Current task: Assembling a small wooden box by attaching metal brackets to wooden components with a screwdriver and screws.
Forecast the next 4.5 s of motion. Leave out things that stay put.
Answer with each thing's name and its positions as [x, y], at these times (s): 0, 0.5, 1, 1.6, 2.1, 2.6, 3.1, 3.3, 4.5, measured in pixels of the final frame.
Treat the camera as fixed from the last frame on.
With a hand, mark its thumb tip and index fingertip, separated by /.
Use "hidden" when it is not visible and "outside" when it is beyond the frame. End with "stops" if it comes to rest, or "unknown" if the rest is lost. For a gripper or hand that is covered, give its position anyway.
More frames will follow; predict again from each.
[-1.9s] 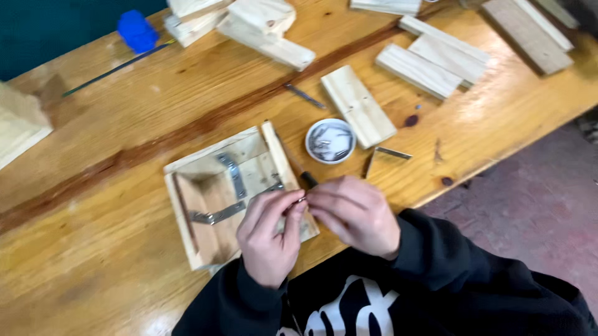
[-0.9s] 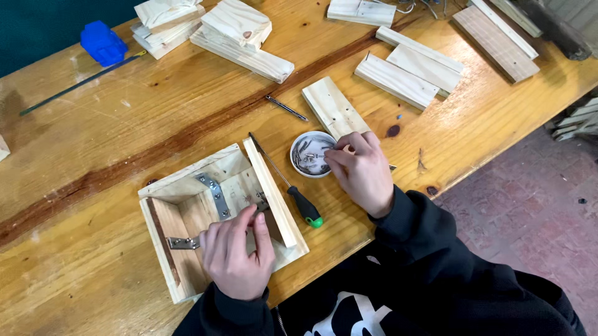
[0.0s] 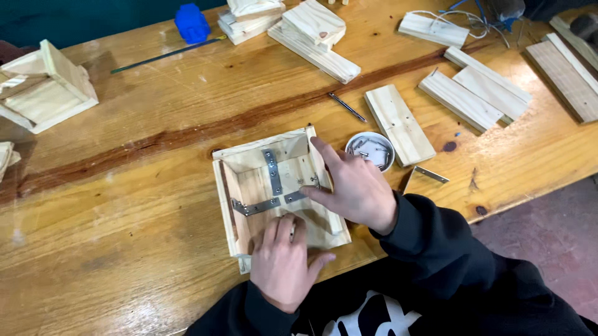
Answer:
partly built wooden box: [276, 198] [275, 195] [269, 171] [258, 134] [250, 137] stops
wooden side panel with metal bracket: [321, 175] [323, 177] [334, 156] [316, 158] [316, 202] [280, 216] [279, 164] [272, 159] [254, 156]
black and green screwdriver: [346, 181] [346, 181] [346, 181] [346, 181] [346, 181] [346, 181] [346, 181] [339, 176] [354, 195]
left hand: [334, 257]/[298, 224] [316, 257]/[299, 220] [310, 224]/[296, 196] [304, 181]/[287, 162] [270, 169]/[300, 168] [292, 226]/[278, 208] [277, 189]/[259, 197] [273, 184]/[254, 196] [259, 180]/[243, 195]
right hand: [302, 190]/[315, 138] [319, 178]/[323, 132] [340, 163]/[343, 117] [345, 175]/[341, 145] [345, 198]/[327, 187] [281, 223]/[277, 209] [328, 182]/[330, 177] [329, 191]/[334, 172] [367, 203]/[355, 189]

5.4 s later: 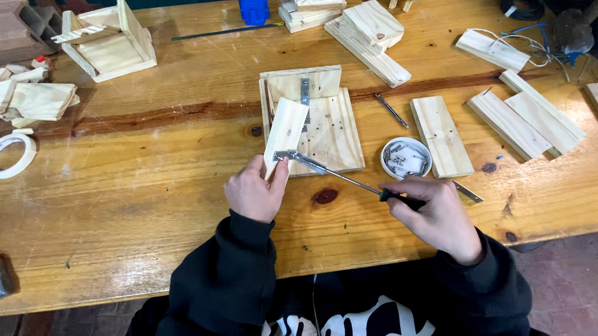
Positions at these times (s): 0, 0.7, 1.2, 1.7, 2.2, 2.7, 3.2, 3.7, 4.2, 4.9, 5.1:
right hand: [392, 200]/[380, 188] [382, 199]/[373, 189] [384, 193]/[378, 197] [389, 191]/[386, 202] [380, 194]/[378, 180] [386, 193]/[380, 184] [386, 192]/[382, 189] [389, 192]/[386, 198] [390, 195]/[385, 194] [384, 198]/[383, 185] [392, 191]/[388, 179]

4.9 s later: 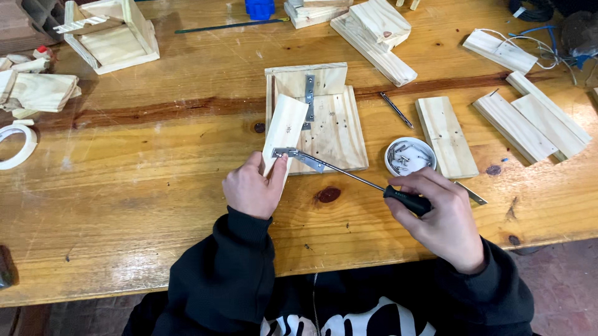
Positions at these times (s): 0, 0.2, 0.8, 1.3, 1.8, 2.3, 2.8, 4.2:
wooden side panel with metal bracket: [284, 138] [285, 139] [301, 152] [306, 155] [305, 155] [307, 158] [304, 159] [293, 145]
black and green screwdriver: [380, 189] [387, 182] [385, 173] [371, 143] [371, 143] [371, 143] [371, 143] [385, 197]
small metal screw: [293, 152] [293, 152] [293, 152] [293, 152] [320, 168] [406, 164] [406, 159] hidden
left hand: [284, 158]/[268, 174] [284, 159]/[269, 174] [301, 167]/[285, 180] [303, 170]/[286, 184] [303, 169]/[285, 184] [306, 171]/[290, 182] [306, 171]/[291, 181] [289, 163]/[279, 170]
right hand: [388, 199]/[388, 185] [397, 192]/[393, 180] [383, 183]/[391, 177] [346, 172]/[347, 167] [325, 170]/[323, 166] [407, 171]/[406, 165] [405, 171]/[407, 163] [398, 207]/[392, 193]

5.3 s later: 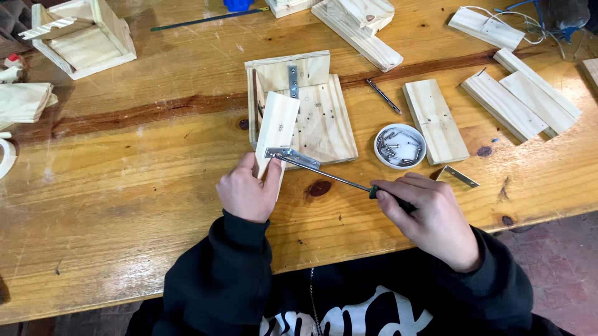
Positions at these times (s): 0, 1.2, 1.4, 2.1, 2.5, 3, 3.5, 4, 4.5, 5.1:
left hand: [273, 160]/[264, 170] [274, 164]/[259, 179] stops
right hand: [382, 192]/[373, 187] [376, 190]/[379, 167] [380, 194]/[372, 189] [374, 200]/[371, 188] [377, 195]/[371, 182] [374, 200]/[373, 185] [383, 196]/[377, 195] [373, 207]/[375, 176] [375, 199]/[367, 202] [373, 201]/[373, 191]

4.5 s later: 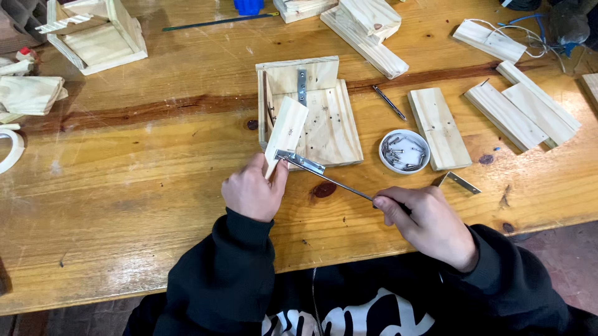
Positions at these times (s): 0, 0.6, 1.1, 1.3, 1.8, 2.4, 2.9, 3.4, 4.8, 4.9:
right hand: [382, 200]/[374, 204] [380, 202]/[381, 192] [379, 202]/[382, 194] [382, 201]/[375, 196] [378, 203]/[380, 199] [379, 200]/[386, 194] [379, 201]/[385, 194] [383, 198]/[379, 192] [383, 201]/[387, 187] [378, 207]/[385, 186]

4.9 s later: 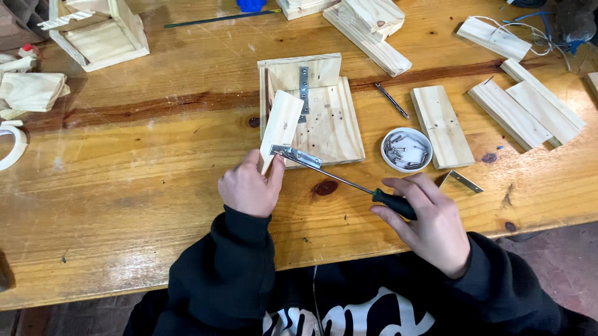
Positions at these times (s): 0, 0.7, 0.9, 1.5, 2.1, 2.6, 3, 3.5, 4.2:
wooden side panel with metal bracket: [280, 132] [278, 136] [282, 139] [313, 160] [316, 148] [318, 148] [318, 146] [317, 153] [318, 152]
black and green screwdriver: [369, 192] [366, 195] [374, 193] [377, 155] [364, 158] stops
small metal screw: [278, 151] [278, 151] [278, 151] [278, 151] [303, 167] [303, 170] stops
left hand: [277, 156]/[263, 171] [277, 157]/[263, 173] [279, 157]/[268, 172] [310, 172]/[298, 183] [306, 174]/[289, 184] [307, 175]/[290, 182] [307, 175]/[291, 182] [308, 176]/[290, 187] [305, 178]/[290, 187]
right hand: [378, 205]/[385, 184] [381, 202]/[374, 191] [385, 201]/[382, 188] [377, 168]/[387, 160] [308, 170]/[312, 171] [310, 172]/[311, 173] [310, 169]/[310, 171] [313, 172]/[306, 173] [307, 173]/[307, 174]

